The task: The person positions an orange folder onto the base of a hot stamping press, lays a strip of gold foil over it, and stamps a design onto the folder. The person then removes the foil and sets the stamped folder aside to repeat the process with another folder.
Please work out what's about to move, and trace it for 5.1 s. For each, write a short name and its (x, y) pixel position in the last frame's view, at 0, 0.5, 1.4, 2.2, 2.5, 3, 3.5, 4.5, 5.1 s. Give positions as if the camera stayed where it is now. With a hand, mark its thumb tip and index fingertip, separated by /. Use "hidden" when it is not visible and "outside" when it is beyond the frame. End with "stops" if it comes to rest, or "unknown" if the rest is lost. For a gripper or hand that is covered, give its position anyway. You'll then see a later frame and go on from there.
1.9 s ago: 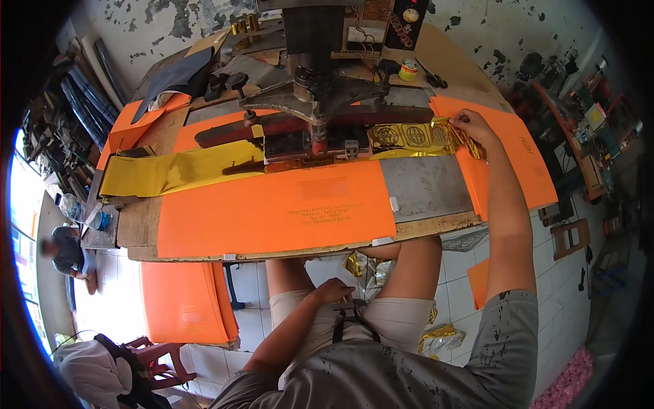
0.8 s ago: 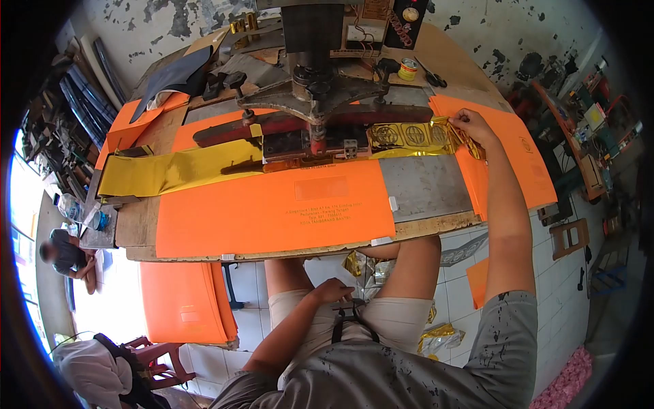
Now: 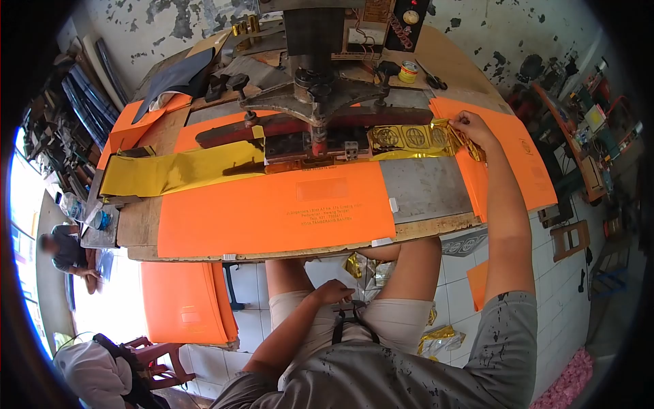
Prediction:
gold foil strip: (256, 156) (257, 156) (262, 159) (257, 163) (258, 172) (266, 197) (267, 255) (204, 351) (216, 322)
left hand: (355, 290)/(349, 300) (355, 290)/(349, 300) (346, 290)/(340, 300) (352, 292)/(349, 292) (352, 294)/(347, 294) (349, 289)/(351, 285) (360, 303)/(365, 271) (154, 343)/(164, 329) (172, 311)/(151, 325)
right hand: (451, 123)/(456, 124) (450, 123)/(456, 124) (452, 120)/(456, 121) (464, 166)/(462, 155) (462, 192)/(455, 186) (471, 276)/(464, 271) (488, 342)/(481, 344) (424, 258)/(434, 239) (420, 263)/(431, 243)

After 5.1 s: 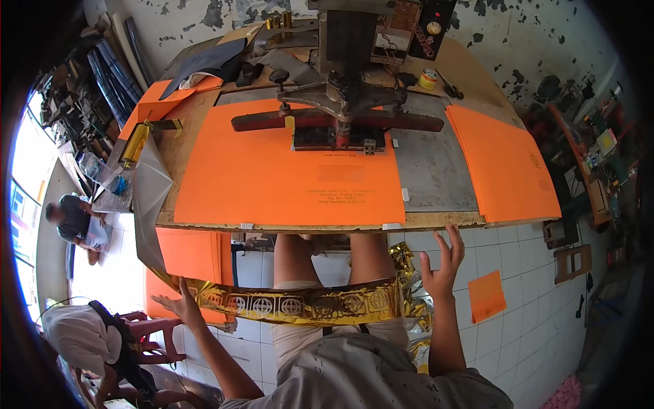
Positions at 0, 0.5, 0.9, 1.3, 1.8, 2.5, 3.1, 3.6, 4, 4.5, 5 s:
gold foil strip: (220, 298) (160, 184) stops
orange folder: (291, 158) (291, 158) (286, 160) (284, 171) (294, 214) (298, 210) (293, 206) (290, 207) (289, 207) (293, 206) (295, 204)
left hand: (178, 279)/(154, 291) (203, 204)/(183, 192) (196, 197)/(185, 188) (175, 196)/(169, 186) (188, 249)/(173, 234) (380, 243)/(372, 199) (305, 218)/(287, 186) (282, 216)/(259, 188) (317, 226)/(302, 195) (355, 241)/(348, 205) (348, 233)/(339, 198)
right hand: (426, 252)/(437, 234) (391, 203)/(407, 185) (381, 200)/(395, 181) (390, 203)/(397, 180) (392, 276)/(398, 255) stops

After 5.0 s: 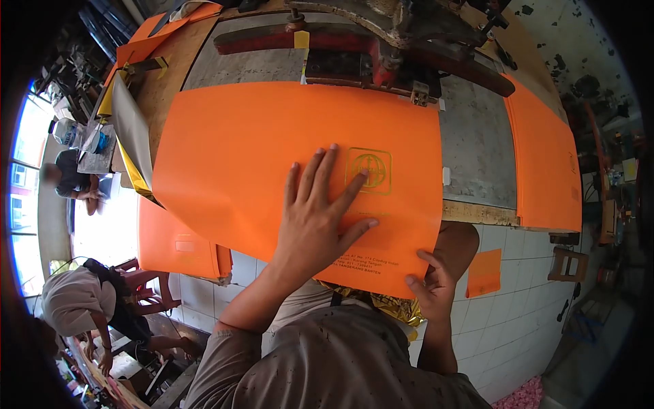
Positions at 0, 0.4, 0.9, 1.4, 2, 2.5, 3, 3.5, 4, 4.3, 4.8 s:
orange folder: (301, 174) (301, 180) (310, 208) (478, 160) (545, 162) (542, 165) (543, 160) stops
orange folder: (176, 243) (176, 243) (176, 243) (176, 243) (176, 243) (176, 243) (170, 238) (161, 240) (152, 250) (139, 261) (170, 340)
left hand: (370, 222)/(364, 174) (232, 188)/(205, 162) (160, 219)/(167, 213) (201, 252)/(182, 228) (216, 244)/(198, 234) (220, 239)/(202, 233) (200, 242)/(199, 242) (182, 242)/(182, 242) (172, 243)/(177, 244) (161, 261)/(163, 263) (235, 311)/(213, 305)
right hand: (407, 278)/(418, 253) (408, 283)/(422, 250) (432, 271)/(447, 230) (599, 219)/(608, 178) (602, 185)/(607, 173) (544, 166)/(554, 154) (549, 145)/(557, 132) (345, 283)/(346, 256) (266, 303)/(256, 288) (253, 307)/(243, 286) (212, 313)/(191, 300)

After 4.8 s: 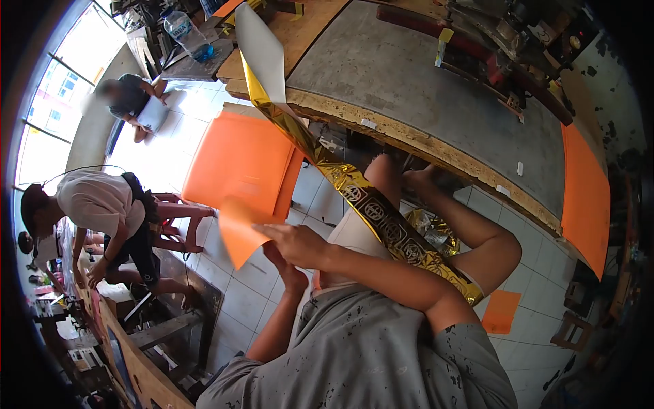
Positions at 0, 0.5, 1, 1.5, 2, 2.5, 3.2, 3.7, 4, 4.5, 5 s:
orange folder: (248, 227) (434, 190) (440, 151) (466, 93) (460, 91) (473, 81) (484, 87) (463, 87) (458, 85) (455, 83) (441, 86)
left hand: (292, 251)/(270, 238) (248, 180)/(248, 171) (310, 78)/(294, 49) (361, 110)/(364, 80) (401, 158)/(405, 125) (416, 132)/(415, 102) (410, 143)/(414, 113) (384, 137)/(386, 113) (379, 136)/(380, 115) (384, 131)/(384, 113) (380, 130)/(377, 112)
right hand: (274, 241)/(257, 220) (523, 194)/(515, 173) (527, 168)/(538, 156) (508, 186)/(517, 168) (451, 129)/(464, 102) (505, 205)/(517, 179) (518, 214)/(519, 189) (516, 209)/(520, 183) (516, 209)/(520, 183) (519, 206)/(518, 183) (511, 207)/(510, 187)

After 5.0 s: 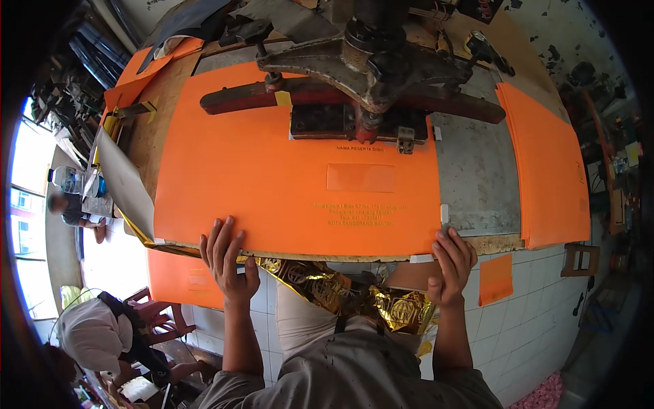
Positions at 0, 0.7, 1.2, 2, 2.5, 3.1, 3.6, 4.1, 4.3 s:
gold foil strip: (286, 272) (286, 272) (286, 272) (251, 259) (208, 326) (285, 229) (316, 173) (302, 136) (296, 136)
left hand: (246, 255)/(239, 231) (250, 254)/(239, 232) (250, 254)/(240, 232) (192, 257)/(181, 248) (134, 307)/(117, 292) (152, 194)/(144, 174) (191, 166)/(190, 137) (206, 130)/(207, 105) (207, 128)/(208, 104)
right hand: (434, 277)/(433, 243) (433, 277)/(434, 244) (433, 275)/(433, 245) (326, 284)/(331, 272) (382, 357)/(388, 346) (516, 280)/(516, 284) (541, 208)/(543, 212) (528, 131)/(532, 135) (527, 125)/(531, 129)

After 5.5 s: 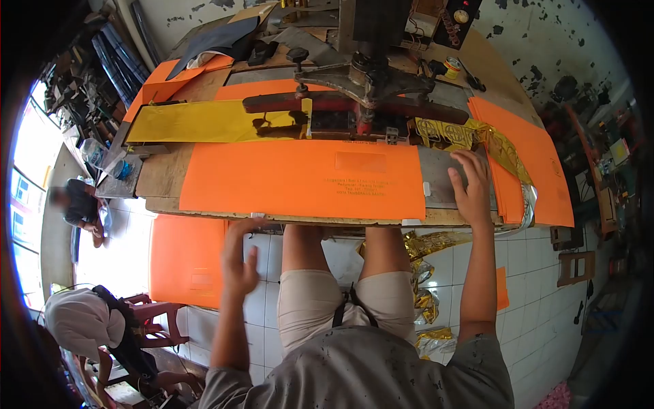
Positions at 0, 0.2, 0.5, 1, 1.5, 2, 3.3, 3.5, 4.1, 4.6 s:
gold foil strip: (301, 123) (301, 123) (301, 123) (309, 130) (312, 133) (314, 150) (286, 221) (296, 207) (289, 202) (323, 171)
left hand: (255, 243)/(257, 223) (303, 278)/(303, 266) (344, 289)/(347, 280) (344, 292)/(347, 282) (342, 290)/(346, 281) (359, 287)/(363, 275) (387, 287)/(395, 262) (372, 277)/(383, 260) (364, 270)/(367, 247) (217, 148)/(209, 131)
right hand: (451, 170)/(455, 157) (449, 171)/(454, 157) (447, 174)/(452, 158) (436, 169)/(442, 145) (438, 171)/(440, 154) (449, 215)/(449, 195) (433, 288)/(439, 273) (457, 273)/(464, 268) (461, 263)/(466, 259) (496, 210)/(499, 216)

